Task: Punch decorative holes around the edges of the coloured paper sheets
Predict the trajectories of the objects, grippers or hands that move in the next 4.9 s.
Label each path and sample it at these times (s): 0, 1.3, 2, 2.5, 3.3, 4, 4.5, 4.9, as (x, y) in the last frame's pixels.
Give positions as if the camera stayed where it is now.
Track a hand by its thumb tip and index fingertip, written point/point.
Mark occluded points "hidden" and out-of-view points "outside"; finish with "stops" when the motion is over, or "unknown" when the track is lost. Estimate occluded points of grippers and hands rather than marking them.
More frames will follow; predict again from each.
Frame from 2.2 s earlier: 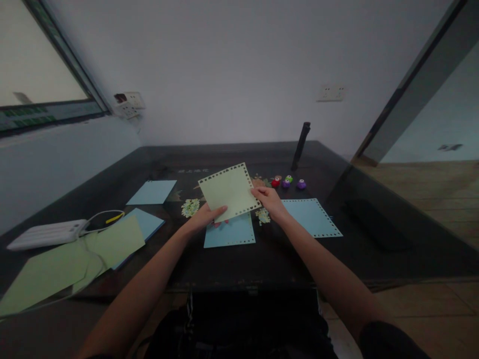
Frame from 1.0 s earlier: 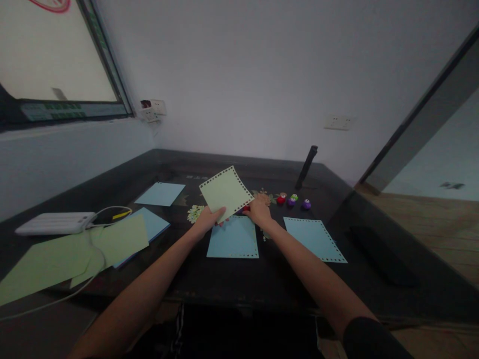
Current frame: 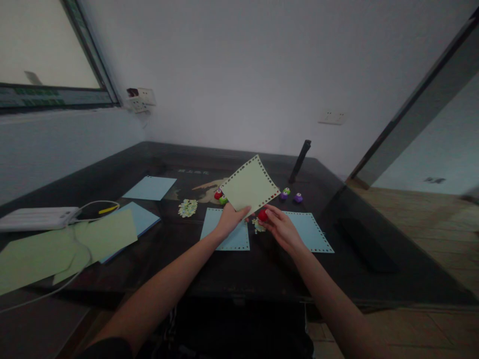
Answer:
left hand: (252, 207)/(251, 206) (254, 212)/(253, 209) (255, 215)/(254, 205) stops
right hand: (266, 211)/(264, 207) (263, 216)/(264, 214) stops

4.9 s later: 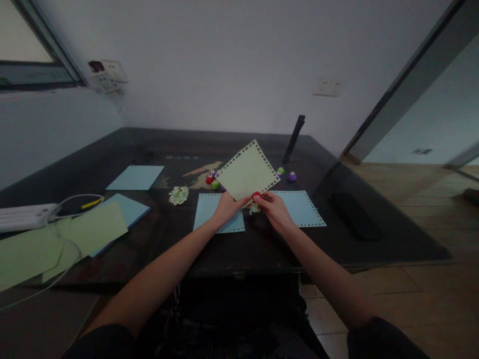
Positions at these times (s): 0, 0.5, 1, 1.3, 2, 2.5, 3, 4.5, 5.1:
small red craft punch: (256, 195) (257, 195) (258, 196) (258, 195) (258, 196) (259, 195) (257, 194) (266, 193) (265, 195)
right hand: (254, 197)/(256, 198) (254, 198)/(257, 198) (255, 198)/(258, 197) (256, 198)/(258, 197) (256, 199)/(257, 198) (257, 198)/(256, 197) (256, 197)/(256, 196) (268, 183)/(261, 194) (265, 185)/(262, 196)

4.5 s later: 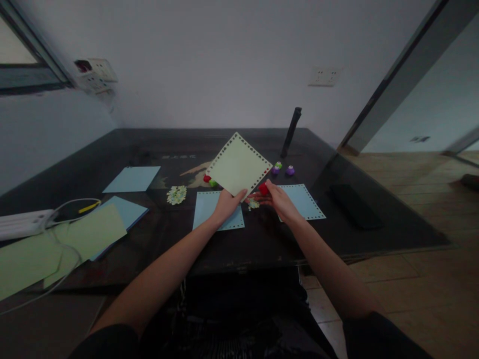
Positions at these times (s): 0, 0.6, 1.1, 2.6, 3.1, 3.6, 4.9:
light green paper sheet with punched edges: (239, 167) (239, 168) (238, 166) (239, 168) (242, 171) (243, 171) (280, 179)
small red craft punch: (264, 188) (263, 190) (266, 186) (286, 164) (288, 167) hidden hidden
left hand: (246, 190)/(247, 191) (246, 192)/(247, 192) (245, 189)/(246, 193) (243, 190)/(245, 196) (244, 192)/(246, 199) (245, 193)/(247, 199) (263, 181)/(255, 171)
right hand: (266, 178)/(259, 190) (263, 180)/(261, 191) (260, 185)/(259, 183) (285, 165)/(287, 165) (284, 167)/(287, 166) unknown

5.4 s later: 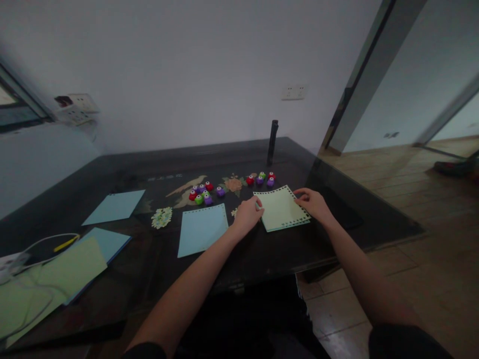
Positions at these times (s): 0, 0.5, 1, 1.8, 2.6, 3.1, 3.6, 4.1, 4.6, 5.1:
left hand: (262, 211)/(262, 208) (263, 214)/(263, 208) (261, 210)/(262, 205) (263, 202)/(261, 195) (263, 206)/(261, 195) (262, 210)/(259, 194) (226, 203)/(232, 196) (197, 223)/(194, 209) stops
right hand: (295, 201)/(293, 195) (294, 203)/(293, 199) (296, 203)/(296, 201) (295, 201)/(293, 199) (295, 201)/(293, 200) (295, 201)/(293, 200) (289, 195)/(286, 193) (220, 216)/(216, 205) stops

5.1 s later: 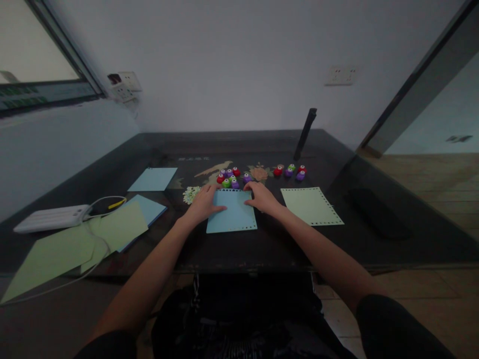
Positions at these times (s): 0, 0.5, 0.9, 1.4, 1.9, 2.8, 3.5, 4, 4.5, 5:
light blue paper sheet with punched edges: (232, 210) (234, 201) (236, 195) (236, 193) (245, 199) (249, 193) (261, 178) (267, 175) (276, 172) (276, 174)
left hand: (224, 207)/(221, 188) (220, 196)/(216, 190) (220, 190)/(217, 182) (225, 195)/(224, 196) (231, 199)/(230, 199) (232, 200)/(234, 198) (227, 194)/(228, 200) (223, 193)/(226, 192) (225, 183)/(226, 179) (227, 187)/(226, 182)
right hand: (247, 202)/(244, 191) (247, 196)/(247, 185) (248, 193)/(246, 188) (250, 195)/(248, 190) (257, 205)/(257, 206) (259, 203)/(259, 203) (269, 190)/(267, 189) (273, 188)/(271, 185) (280, 186)/(278, 182) (279, 188)/(278, 183)

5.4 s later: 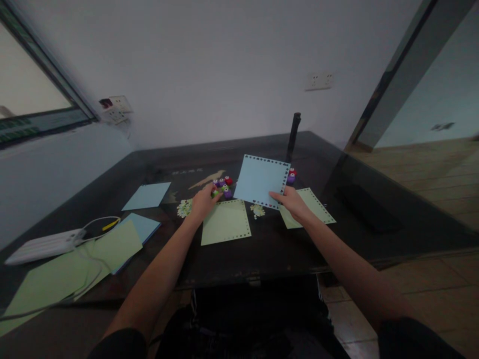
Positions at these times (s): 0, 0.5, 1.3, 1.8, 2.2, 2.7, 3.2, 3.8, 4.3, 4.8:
light blue paper sheet with punched edges: (262, 182) (264, 180) (270, 171) (269, 170) (269, 170) (269, 170) (264, 175) (263, 176) (263, 181) (263, 181)
small green craft punch: (218, 193) (220, 192) (250, 197) (248, 196) (247, 195) (248, 196) stops
left hand: (222, 195)/(217, 190) (228, 190)/(228, 191) (252, 198)/(253, 195) (251, 199)/(250, 194) (251, 199)/(249, 194) (251, 200)/(248, 195) (252, 200)/(251, 199) stops

